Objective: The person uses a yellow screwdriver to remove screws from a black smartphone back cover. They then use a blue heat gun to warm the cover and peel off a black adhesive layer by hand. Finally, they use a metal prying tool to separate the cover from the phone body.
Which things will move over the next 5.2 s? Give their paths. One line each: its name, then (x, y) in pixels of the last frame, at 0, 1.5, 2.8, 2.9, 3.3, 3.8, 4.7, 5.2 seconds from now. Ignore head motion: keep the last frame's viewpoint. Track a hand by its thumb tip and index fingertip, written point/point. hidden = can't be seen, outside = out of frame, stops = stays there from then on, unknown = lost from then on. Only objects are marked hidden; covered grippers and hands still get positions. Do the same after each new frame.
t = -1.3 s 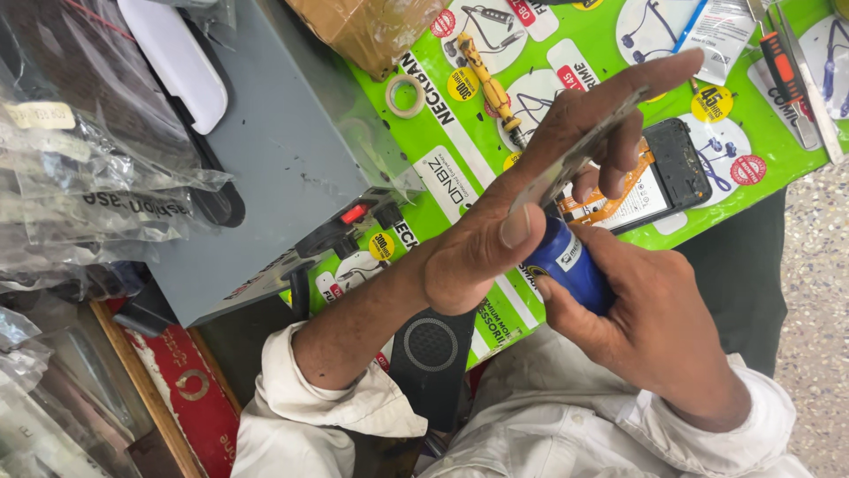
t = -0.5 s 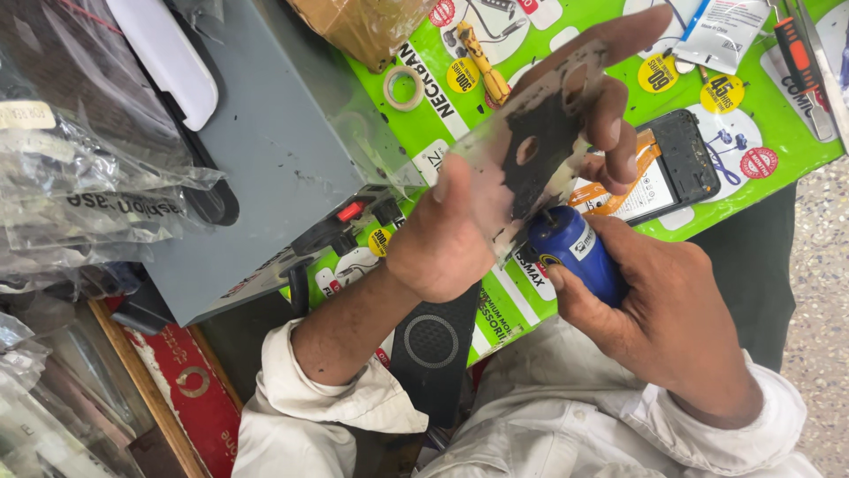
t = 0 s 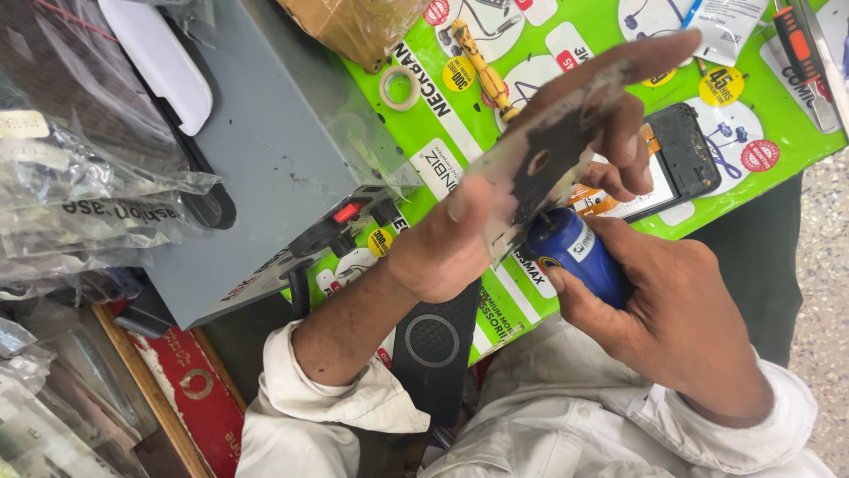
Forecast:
clear phone back cover with black patches: (547, 157) (598, 150) (602, 151) (599, 150) (550, 150) (432, 119) (421, 130) (434, 115)
left hand: (444, 203)/(641, 84) (523, 235)/(660, 107) (523, 223)/(660, 102) (519, 221)/(659, 100) (467, 179)/(633, 78) (262, 81)/(395, 111) (277, 129)/(393, 85) (381, 126)/(482, 74)
right hand: (552, 285)/(574, 243) (557, 285)/(578, 245) (559, 286)/(578, 243) (561, 281)/(582, 241) (563, 272)/(583, 220) (554, 286)/(566, 231) (548, 293)/(555, 238) (547, 286)/(552, 241)

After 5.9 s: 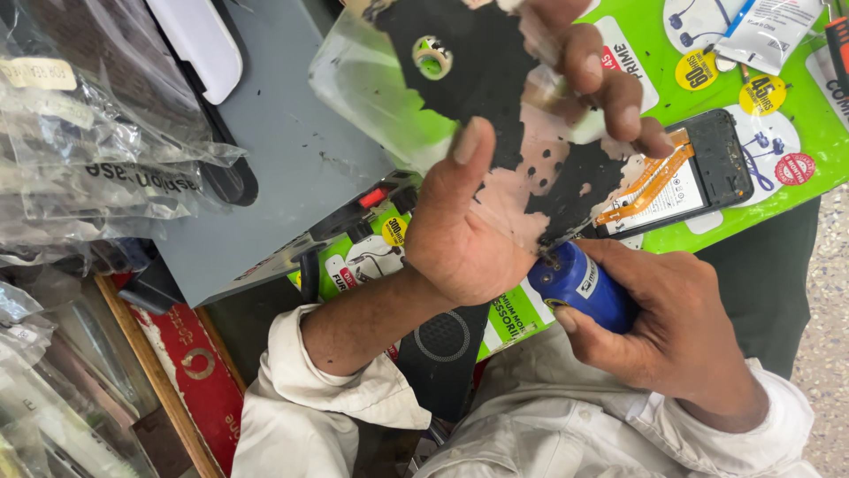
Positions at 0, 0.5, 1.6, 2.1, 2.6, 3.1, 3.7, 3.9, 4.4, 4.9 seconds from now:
clear phone back cover with black patches: (484, 113) (482, 119) (482, 115) (470, 110) (462, 110) (496, 105) (478, 108) (473, 107) (456, 109) (436, 93)
blue handheld electric tool: (586, 288) (598, 284) (592, 272) (587, 268) (583, 269) (590, 273) (589, 278) (591, 275) (584, 279) (605, 268)
left hand: (448, 114)/(560, 79) (451, 120)/(564, 77) (459, 131)/(558, 74) (444, 120)/(542, 78) (429, 117)/(529, 70) (449, 111)/(567, 75) (438, 114)/(567, 74) (434, 110)/(570, 69) (410, 112)/(545, 72) (384, 92)/(509, 64)
right hand: (562, 317)/(570, 254) (574, 309)/(578, 250) (567, 294)/(572, 242) (564, 291)/(568, 241) (564, 291)/(567, 241) (573, 296)/(573, 245) (566, 304)/(567, 254) (570, 299)/(571, 245) (564, 304)/(562, 251) (577, 294)/(585, 235)

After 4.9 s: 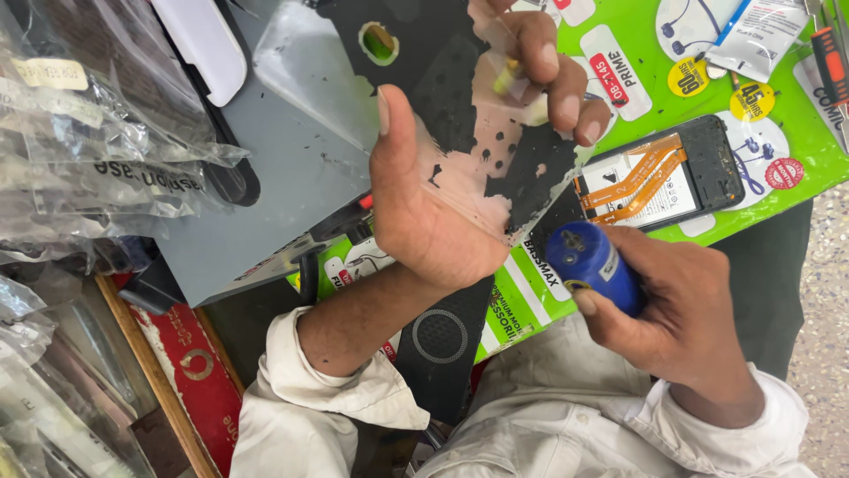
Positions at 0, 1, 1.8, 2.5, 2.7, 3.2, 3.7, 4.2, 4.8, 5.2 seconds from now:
clear phone back cover with black patches: (435, 96) (468, 115) (485, 122) (438, 96) (491, 111) (533, 99) (567, 113) (553, 136) (565, 148) (543, 119)
blue handheld electric tool: (600, 270) (601, 272) (618, 253) (636, 265) (644, 255) (764, 102) (719, 98) stops
left hand: (385, 94)/(505, 69) (440, 125)/(550, 82) (457, 141)/(562, 83) (403, 111)/(515, 41) (493, 128)/(574, 58) (518, 104)/(602, 53) (506, 123)/(604, 92) (480, 157)/(607, 138) (478, 176)/(613, 160) (504, 171)/(625, 46)
right hand: (573, 295)/(580, 237) (573, 291)/(585, 241) (589, 270)/(599, 225) (627, 292)/(607, 244) (639, 287)/(620, 245) (740, 116)/(813, 26) (630, 198)/(668, 171) (588, 220)/(613, 194) (583, 237)/(610, 221) (569, 255)/(597, 232)

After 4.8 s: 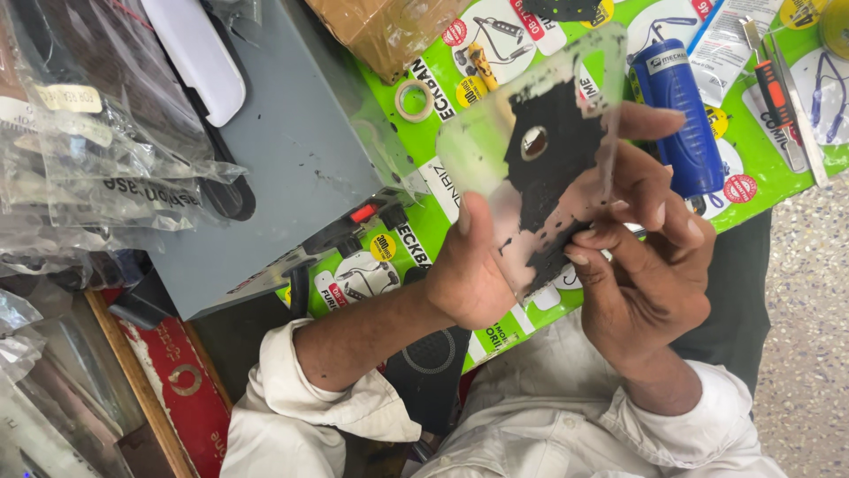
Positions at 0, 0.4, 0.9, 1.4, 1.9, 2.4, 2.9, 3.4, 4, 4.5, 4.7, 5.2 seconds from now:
clear phone back cover with black patches: (541, 166) (518, 140) (521, 184) (485, 200) (437, 145) (399, 125) (394, 104) (410, 110) (436, 95) (448, 92) stops
left hand: (462, 191)/(585, 176) (483, 185)/(589, 76) (502, 276)/(607, 93) (457, 294)/(550, 104) (418, 241)/(481, 62) (391, 192)/(427, 54) (372, 172)/(425, 26) (391, 181)/(453, 35) (409, 151)/(505, 87) (417, 148)/(521, 85) (420, 148)/(522, 108) (399, 140)/(530, 112)
right hand: (561, 248)/(585, 232) (548, 264)/(573, 243) (528, 268)/(546, 242) (535, 255)/(580, 201) (507, 217)/(515, 187) (490, 185)/(489, 164) (499, 184)/(491, 162) (499, 187)/(498, 179) (496, 189)/(507, 180) (498, 189)/(513, 180) (496, 189)/(515, 180) (500, 190)/(522, 178)

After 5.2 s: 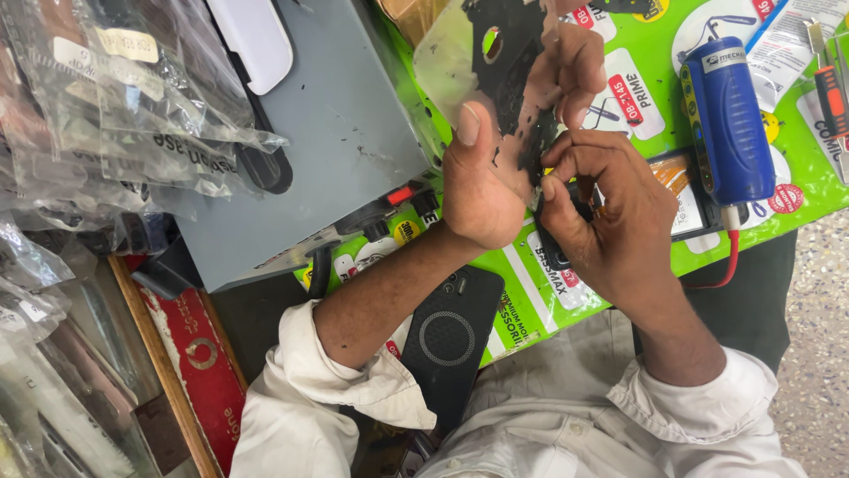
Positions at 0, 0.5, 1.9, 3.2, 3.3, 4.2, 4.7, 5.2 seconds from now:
clear phone back cover with black patches: (501, 77) (504, 79) (502, 91) (490, 101) (494, 100) (497, 128) (556, 128) (572, 127)
left hand: (457, 117)/(586, 100) (444, 102)/(594, 93) (406, 73)/(598, 61) (436, 138)/(570, 81) (440, 132)/(581, 97) (480, 207)/(591, 60) (520, 182)/(660, 82) (505, 163)/(659, 91)
right hand: (539, 182)/(563, 171) (555, 187)/(576, 182) (684, 118)/(672, 132) (552, 196)/(568, 182) (549, 201)/(567, 186) (551, 211)/(581, 192) (567, 211)/(591, 209) (607, 206)/(663, 211)

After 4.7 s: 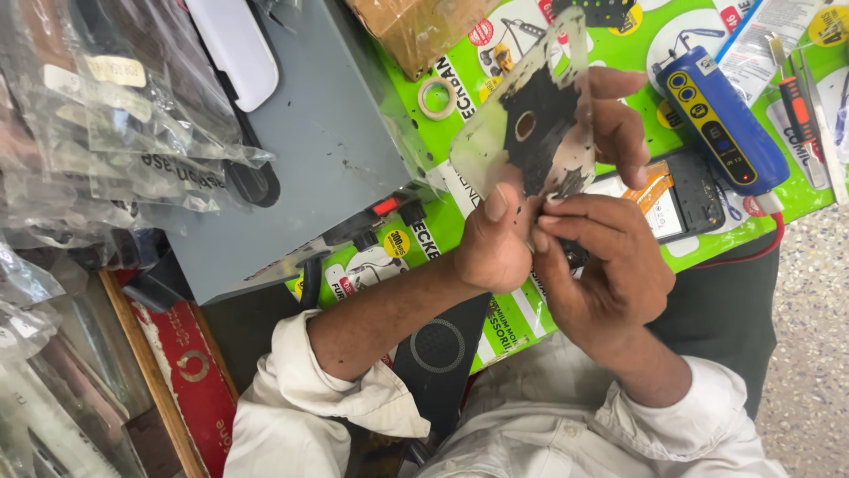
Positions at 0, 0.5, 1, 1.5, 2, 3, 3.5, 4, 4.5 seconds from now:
clear phone back cover with black patches: (533, 139) (547, 139) (672, 140) (753, 124) (763, 125) (732, 138) (715, 149) (699, 158) (686, 160)
left hand: (494, 194)/(629, 95) (482, 175)/(630, 104) (650, 192)/(648, 51) (601, 127)/(616, 86) (589, 112)/(588, 86) (564, 102)/(654, 124) (539, 93)/(641, 132) (511, 88)/(617, 106) (500, 80)/(648, 95)
right hand: (550, 218)/(571, 216) (587, 213)/(639, 217) (707, 154)/(781, 99) outside outside (803, 153)/outside (790, 159)/(842, 143) (778, 174)/(836, 161) (761, 186)/(829, 155)

